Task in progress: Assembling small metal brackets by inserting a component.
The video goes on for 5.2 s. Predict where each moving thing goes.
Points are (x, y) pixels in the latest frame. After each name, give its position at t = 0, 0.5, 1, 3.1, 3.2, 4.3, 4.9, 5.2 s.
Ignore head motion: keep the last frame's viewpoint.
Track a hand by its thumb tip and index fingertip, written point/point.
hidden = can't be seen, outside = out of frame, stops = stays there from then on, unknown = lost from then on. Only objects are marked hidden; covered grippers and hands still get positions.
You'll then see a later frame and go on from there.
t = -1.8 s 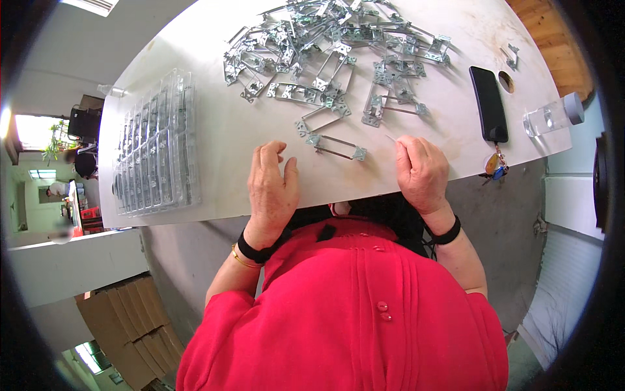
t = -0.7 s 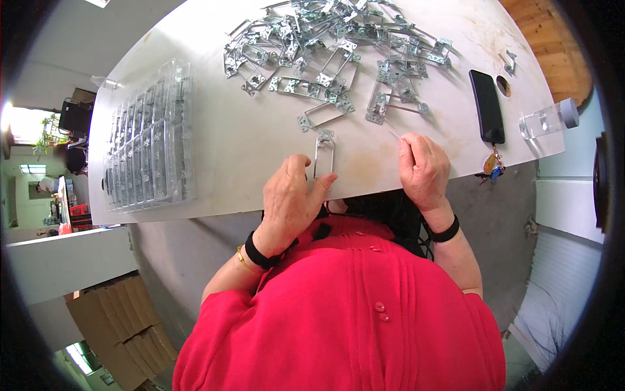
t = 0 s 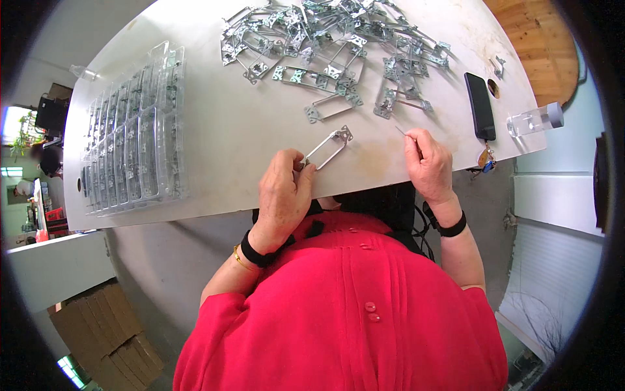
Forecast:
thin metal pin tool: (401, 131) (348, 136) (339, 140) (346, 141) (346, 141) (344, 137) stops
left hand: (309, 166)/(300, 159) (300, 162)/(295, 156) (293, 160)/(294, 149) stops
right hand: (408, 140)/(410, 137) (355, 143)/(356, 139) (346, 147)/(346, 142) (354, 146)/(355, 143) (353, 146)/(355, 143) (351, 142)/(353, 141) (352, 145)/(353, 143) (348, 146)/(348, 142)

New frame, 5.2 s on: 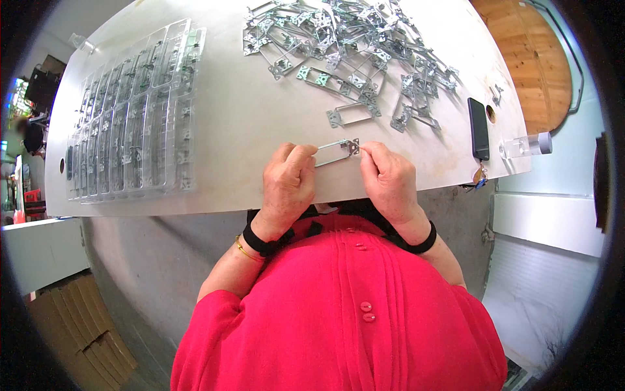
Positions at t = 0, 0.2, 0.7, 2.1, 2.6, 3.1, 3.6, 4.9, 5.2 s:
right hand: (364, 153)/(366, 149) (364, 154)/(365, 149) (366, 159)/(368, 157) (371, 157)/(372, 156) (369, 158)/(371, 156) (368, 156)/(369, 156) (368, 157)/(369, 156) (372, 159)/(369, 162) (371, 158)/(368, 162)

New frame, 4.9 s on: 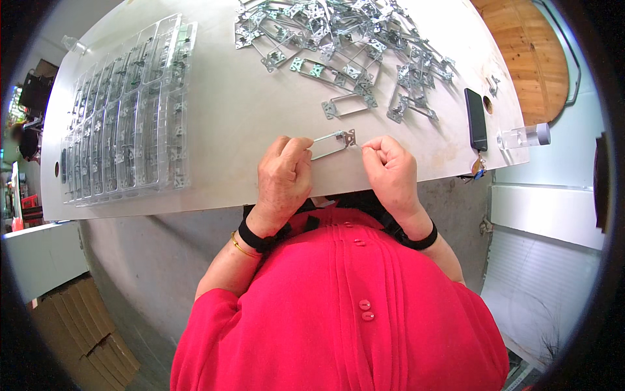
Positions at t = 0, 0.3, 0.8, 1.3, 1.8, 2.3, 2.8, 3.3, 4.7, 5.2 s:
silver metal bracket: (327, 146) (327, 145) (327, 146) (327, 145) (325, 145) (326, 145) (327, 145) (327, 145) (327, 143) (346, 135)
thin metal pin tool: (359, 147) (358, 147) (357, 146) (356, 144) (356, 144) (360, 146) (358, 146) (357, 146) (371, 145) (387, 144)
left hand: (304, 152)/(308, 144) (305, 152)/(308, 145) (306, 152)/(310, 145) (306, 152)/(310, 145) (306, 151)/(308, 144) (306, 151)/(309, 144) (305, 151)/(308, 144) (306, 151)/(309, 144) (304, 153)/(307, 141) (345, 139)/(345, 119)

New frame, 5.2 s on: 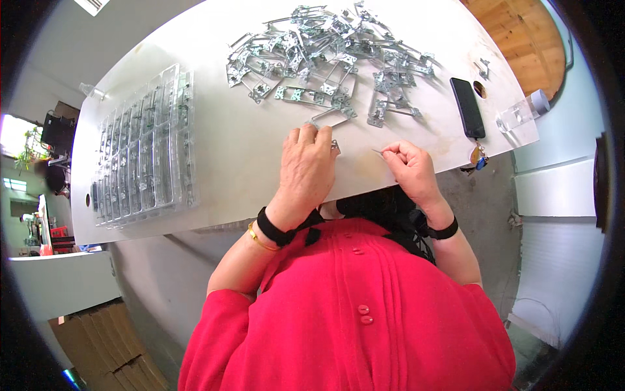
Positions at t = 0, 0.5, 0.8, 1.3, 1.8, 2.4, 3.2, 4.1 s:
silver metal bracket: (332, 148) (346, 148) (315, 159) (313, 162) stops
thin metal pin tool: (377, 151) (377, 150) (376, 150) (340, 149) (339, 157) (338, 157) (338, 156) (344, 155)
left hand: (332, 151)/(328, 133) (341, 142)/(336, 137) (294, 164)/(284, 163) (295, 171)/(284, 164) (298, 169)/(290, 170) stops
right hand: (386, 154)/(385, 157) (387, 154)/(383, 156) (385, 153)/(383, 156) (350, 157)/(350, 152) (346, 165)/(348, 163) (344, 164)/(346, 162) (344, 164)/(344, 160) (351, 164)/(351, 160)

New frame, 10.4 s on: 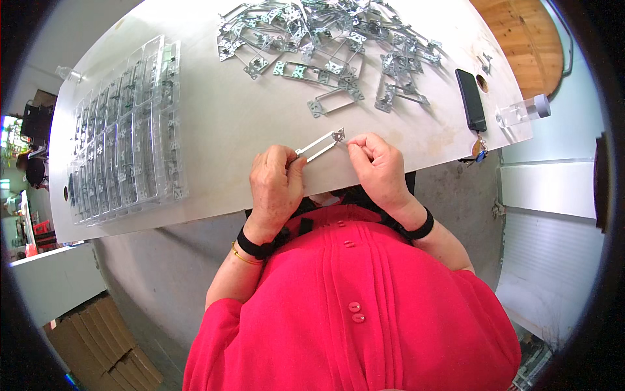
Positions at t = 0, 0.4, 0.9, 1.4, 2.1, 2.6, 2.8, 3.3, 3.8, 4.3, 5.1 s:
silver metal bracket: (318, 147) (318, 147) (319, 147) (319, 147) (313, 149) (315, 149) (319, 146) (306, 147) (292, 149) (291, 157) (302, 155)
thin metal pin tool: (345, 143) (346, 145) (349, 142) (347, 142) (373, 135) (386, 125) (385, 124) (384, 122) (385, 121) (342, 143) (329, 142)
right hand: (354, 146)/(352, 147) (356, 151)/(354, 152) (358, 148)/(357, 146) (355, 148)/(356, 145) (386, 139)/(385, 137) (396, 131)/(396, 129) (395, 131)/(395, 130) (394, 129)/(394, 128) (395, 129)/(394, 127) (350, 147)/(351, 142) (332, 153)/(334, 147)

